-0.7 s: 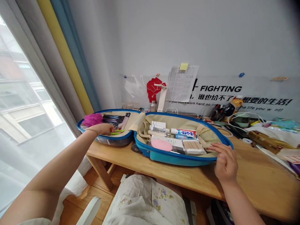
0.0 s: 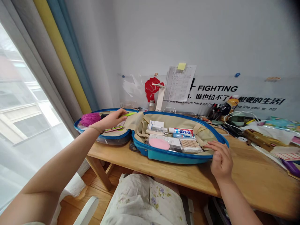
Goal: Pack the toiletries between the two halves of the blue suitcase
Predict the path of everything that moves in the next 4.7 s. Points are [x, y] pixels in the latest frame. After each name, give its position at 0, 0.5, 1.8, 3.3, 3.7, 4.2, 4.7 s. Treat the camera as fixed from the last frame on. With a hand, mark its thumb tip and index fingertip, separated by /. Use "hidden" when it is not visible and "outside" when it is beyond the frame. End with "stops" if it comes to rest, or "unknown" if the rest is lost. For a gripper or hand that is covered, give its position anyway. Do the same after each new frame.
slim green stick: [128, 115] [161, 137] [158, 138] stops
slim green stick: hidden hidden [119, 120] [159, 134] stops
slim green stick: hidden hidden hidden hidden [114, 130] [119, 118] [159, 132]
left hand: [127, 117]/[127, 116] [157, 138]/[159, 134] [119, 124]/[117, 123] [113, 131]/[115, 129] [111, 134]/[112, 131] [120, 123]/[118, 123] [154, 136]/[153, 133]

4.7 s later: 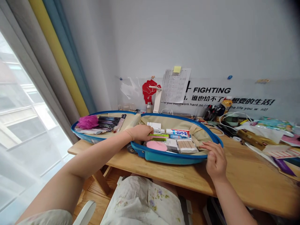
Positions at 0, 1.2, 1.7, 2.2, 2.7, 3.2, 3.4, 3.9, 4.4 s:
small white toiletry item: hidden hidden [115, 130] [122, 119] hidden hidden hidden hidden hidden
left hand: [152, 138]/[151, 135] [116, 132]/[112, 132] [117, 134]/[114, 133] [126, 124]/[124, 121] unknown

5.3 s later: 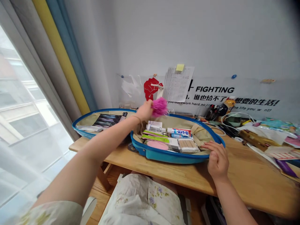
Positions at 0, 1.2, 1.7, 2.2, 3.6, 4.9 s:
magenta bath pouf: [159, 107] [192, 131] stops
white flat packet: [92, 129] [92, 129] [94, 129] hidden [173, 132] [173, 132]
toothbrush multipack: [110, 121] [110, 121] [110, 121] [110, 121] [111, 121] [152, 126]
left hand: [155, 109]/[152, 106] [114, 122]/[110, 118] [104, 128]/[101, 125] unknown

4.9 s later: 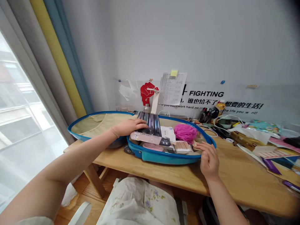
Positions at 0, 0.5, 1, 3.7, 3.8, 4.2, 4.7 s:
toothbrush multipack: [148, 128] [150, 134] [150, 135] hidden [204, 127] [146, 120] [136, 127]
left hand: [137, 127]/[147, 127] [138, 132]/[150, 131] [149, 135]/[152, 130] [121, 144]/[125, 137] stops

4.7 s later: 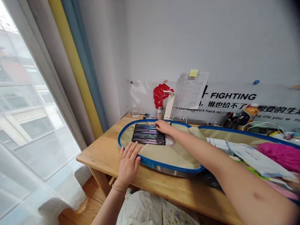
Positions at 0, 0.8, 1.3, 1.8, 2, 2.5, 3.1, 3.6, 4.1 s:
white flat packet: [258, 160] [258, 160] [251, 156] [222, 128] [214, 121] [139, 145] [138, 149] [145, 148] [145, 148]
right hand: [153, 128]/[154, 126] [218, 130]/[223, 130] [240, 156]/[244, 152] unknown

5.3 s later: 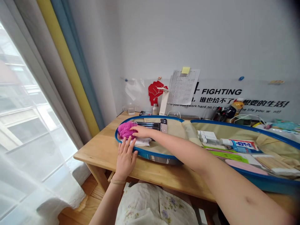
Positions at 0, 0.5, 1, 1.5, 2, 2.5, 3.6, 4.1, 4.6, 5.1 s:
pink oval sponge: [245, 167] [245, 167] [245, 167] [246, 168] [245, 163] [184, 129] [154, 147] [157, 146] stops
right hand: [129, 133]/[129, 130] [179, 114]/[174, 113] [240, 164]/[234, 158] [247, 170]/[240, 161] [254, 154]/[248, 148] [193, 121]/[191, 119] [156, 149]/[150, 148] [211, 139]/[210, 139] [221, 152]/[220, 151] [218, 154]/[219, 152]

